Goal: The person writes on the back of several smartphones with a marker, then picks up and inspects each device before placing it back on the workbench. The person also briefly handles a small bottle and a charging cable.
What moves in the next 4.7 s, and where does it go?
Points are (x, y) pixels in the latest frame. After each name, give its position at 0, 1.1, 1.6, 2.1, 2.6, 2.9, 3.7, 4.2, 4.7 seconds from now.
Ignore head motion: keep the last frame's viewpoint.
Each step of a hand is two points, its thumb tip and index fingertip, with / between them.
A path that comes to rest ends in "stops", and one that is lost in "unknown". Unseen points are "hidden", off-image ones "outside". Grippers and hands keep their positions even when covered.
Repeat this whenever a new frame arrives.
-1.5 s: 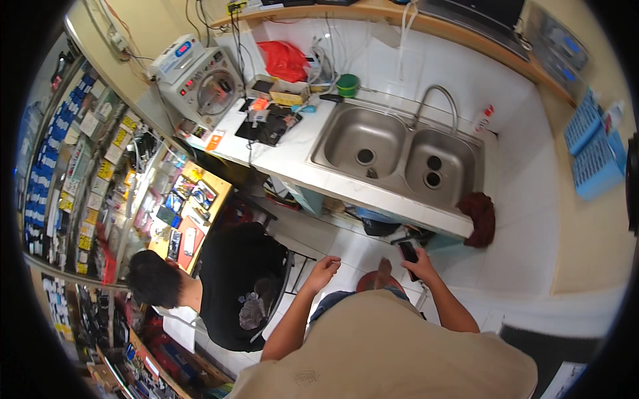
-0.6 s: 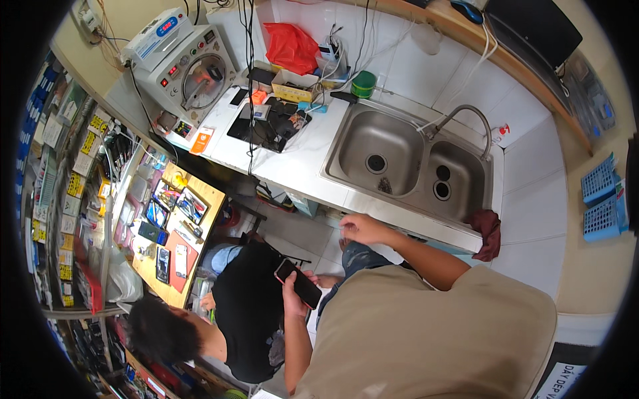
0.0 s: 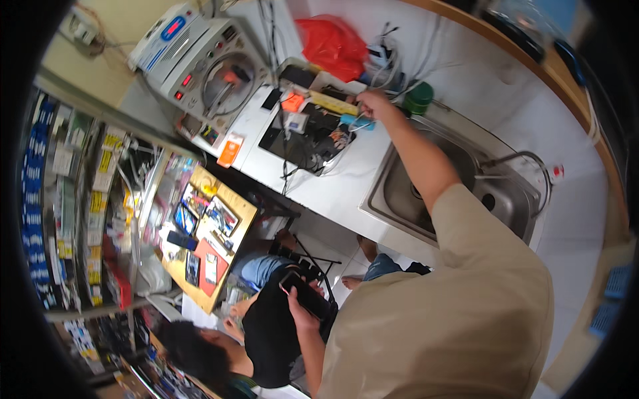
black smartphone in dark case: (305, 295) (276, 189) (292, 189) (348, 97) (352, 96) (352, 96) hidden hidden hidden
black charging cable: (361, 112) (363, 185) (364, 187) (373, 147) (366, 138) (366, 138) hidden hidden hidden
left hand: (287, 288)/(304, 276) (229, 192)/(261, 160) (246, 189)/(284, 161) (346, 262)/(346, 257) (332, 326)/(335, 319) (342, 355)/(343, 354) (406, 372)/(408, 368) (351, 381)/(352, 376) outside
right hand: (354, 95)/(357, 100) (326, 202)/(324, 220) (323, 193)/(317, 205) (356, 99)/(354, 107) (371, 152)/(372, 146) (347, 297)/(340, 295) (361, 379)/(355, 376) (346, 377)/(340, 373) (278, 376)/(274, 371)

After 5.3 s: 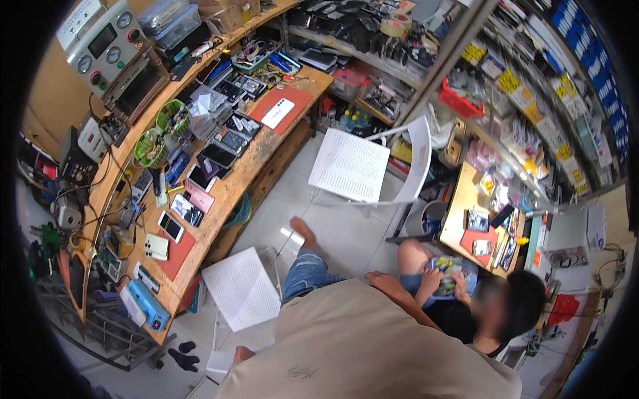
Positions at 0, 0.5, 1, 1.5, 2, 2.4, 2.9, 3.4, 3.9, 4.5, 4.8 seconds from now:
white folding chair: (240, 294) (246, 261) stops
small clear dropper bottle: hidden hidden hidden (243, 108) (243, 108) (243, 108) (243, 108) (242, 112) (249, 104) (289, 102) (289, 105)
left hand: (251, 342)/(249, 344) (238, 227)/(242, 229) (298, 235)/(302, 236) (339, 222)/(347, 225) (330, 197)/(336, 208) (308, 146)/(307, 147) (264, 125)/(258, 122) (243, 118)/(232, 120) (248, 112)/(241, 114) (263, 136)/(262, 139) (261, 148)/(262, 151)
right hand: (368, 285)/(368, 277) (321, 187)/(325, 182) (324, 155)/(330, 154) (332, 159)/(335, 155) (325, 165)/(327, 166) (322, 160)/(323, 162) (325, 166)/(326, 165) (318, 160)/(322, 164) (324, 132)/(317, 140) (295, 115)/(287, 105) (296, 116)/(288, 107)

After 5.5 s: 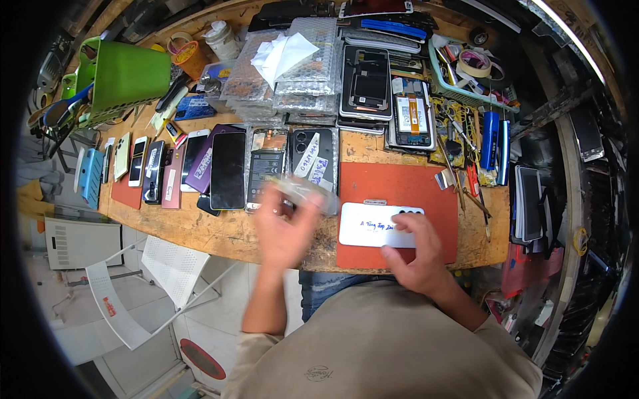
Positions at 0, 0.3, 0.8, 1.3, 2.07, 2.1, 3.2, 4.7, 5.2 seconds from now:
small clear dropper bottle: (305, 193) (197, 113) stops
white smartphone with handwriting: (380, 225) (381, 225) (379, 224) (380, 226) (401, 203) (401, 203) (398, 212) (406, 210) (409, 212)
small SIM tray: (374, 201) (374, 201) (374, 201) (373, 202) hidden hidden (401, 203) hidden hidden
left hand: (313, 195)/(298, 184) (204, 113)/(192, 117) (193, 108)/(177, 114) (354, 244)/(363, 187) (380, 223)/(384, 158) (380, 223)/(384, 159) (368, 211)/(374, 205) (381, 212)/(383, 203) (381, 217)/(383, 208)
right hand: (389, 249)/(400, 221) (420, 230)/(432, 210) (417, 232)/(428, 214) (375, 205)/(380, 200) (398, 178)/(400, 175) (397, 178)/(400, 176) (403, 207)/(409, 202) (516, 81)/(527, 77) (515, 86)/(517, 78)

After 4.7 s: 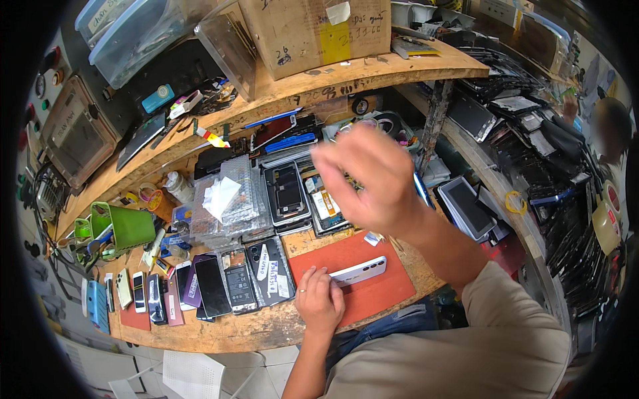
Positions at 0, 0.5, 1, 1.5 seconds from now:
black pry pick: (370, 210) (370, 210) (370, 210) (361, 226)
right hand: (328, 160)/(326, 156) (359, 148)/(355, 142) (370, 212)/(371, 198) (362, 235)/(361, 228)

